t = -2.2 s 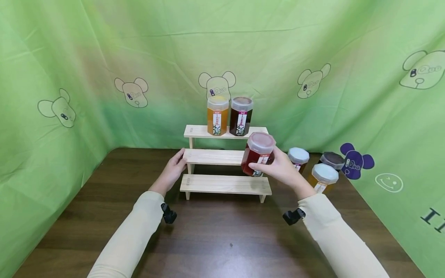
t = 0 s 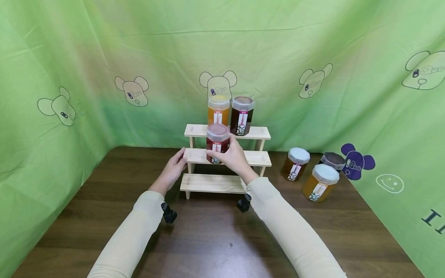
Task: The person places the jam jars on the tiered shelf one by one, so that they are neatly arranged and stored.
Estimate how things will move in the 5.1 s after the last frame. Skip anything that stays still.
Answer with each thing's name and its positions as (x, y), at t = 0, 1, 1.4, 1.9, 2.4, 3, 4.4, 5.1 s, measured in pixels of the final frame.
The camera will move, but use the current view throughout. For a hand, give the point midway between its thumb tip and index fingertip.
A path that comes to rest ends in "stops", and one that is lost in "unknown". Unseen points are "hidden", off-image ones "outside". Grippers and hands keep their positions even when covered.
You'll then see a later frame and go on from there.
right hand: (227, 142) (228, 145) (229, 144) (228, 144) (229, 144) (229, 146) (270, 155) (320, 158)

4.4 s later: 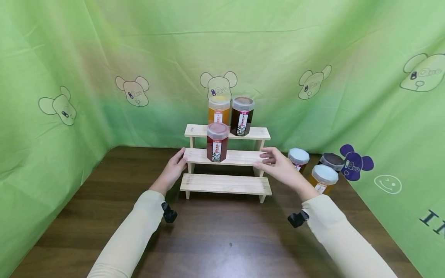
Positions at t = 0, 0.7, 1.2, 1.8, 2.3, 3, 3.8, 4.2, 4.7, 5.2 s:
right hand: (270, 156) (320, 159) (342, 166) (336, 178) (329, 185) (326, 184) (327, 185) (327, 185) (330, 182) (333, 178)

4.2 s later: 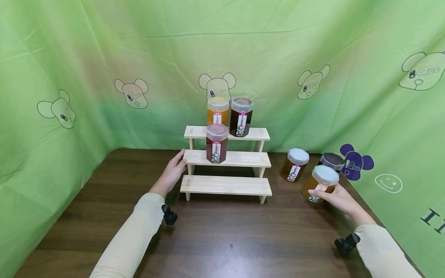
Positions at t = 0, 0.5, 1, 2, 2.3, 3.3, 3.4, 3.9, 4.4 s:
golden yellow jam jar with pale lid: (321, 184) (323, 182) (327, 176) (306, 165) (298, 161) (263, 155) (259, 153) (248, 149) (245, 148)
right hand: (327, 185) (330, 182) (333, 177) (312, 165) (302, 162) (269, 154) (266, 154) (255, 151) (252, 149)

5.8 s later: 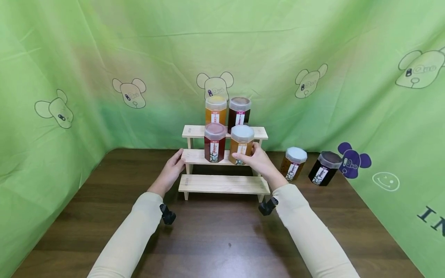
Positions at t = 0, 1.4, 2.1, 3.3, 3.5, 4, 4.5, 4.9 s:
right hand: (252, 148) (251, 146) (255, 149) (300, 143) (305, 143) (312, 149) (306, 157) (304, 164)

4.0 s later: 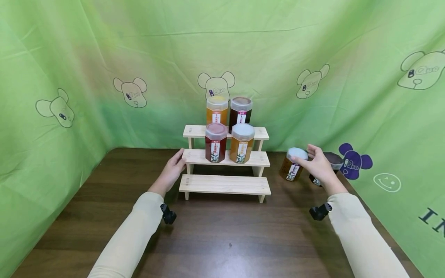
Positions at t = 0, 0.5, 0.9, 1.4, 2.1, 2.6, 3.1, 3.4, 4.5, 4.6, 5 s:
right hand: (313, 150) (307, 158) (305, 165) (306, 167) (305, 166) (305, 166) (307, 167) (308, 167) (309, 158) stops

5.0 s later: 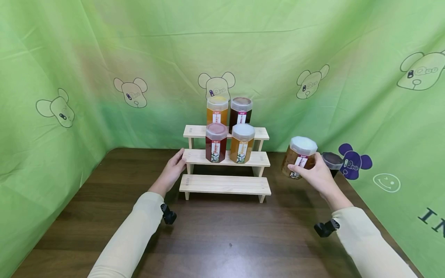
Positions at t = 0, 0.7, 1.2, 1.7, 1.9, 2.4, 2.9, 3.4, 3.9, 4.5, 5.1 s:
amber brown jam jar with pale lid: (299, 158) (290, 158) (276, 161) (256, 164) (249, 166) (232, 172) (222, 174) (218, 174) stops
right hand: (310, 158) (300, 157) (286, 161) (266, 165) (259, 166) (242, 173) (232, 175) (228, 173) stops

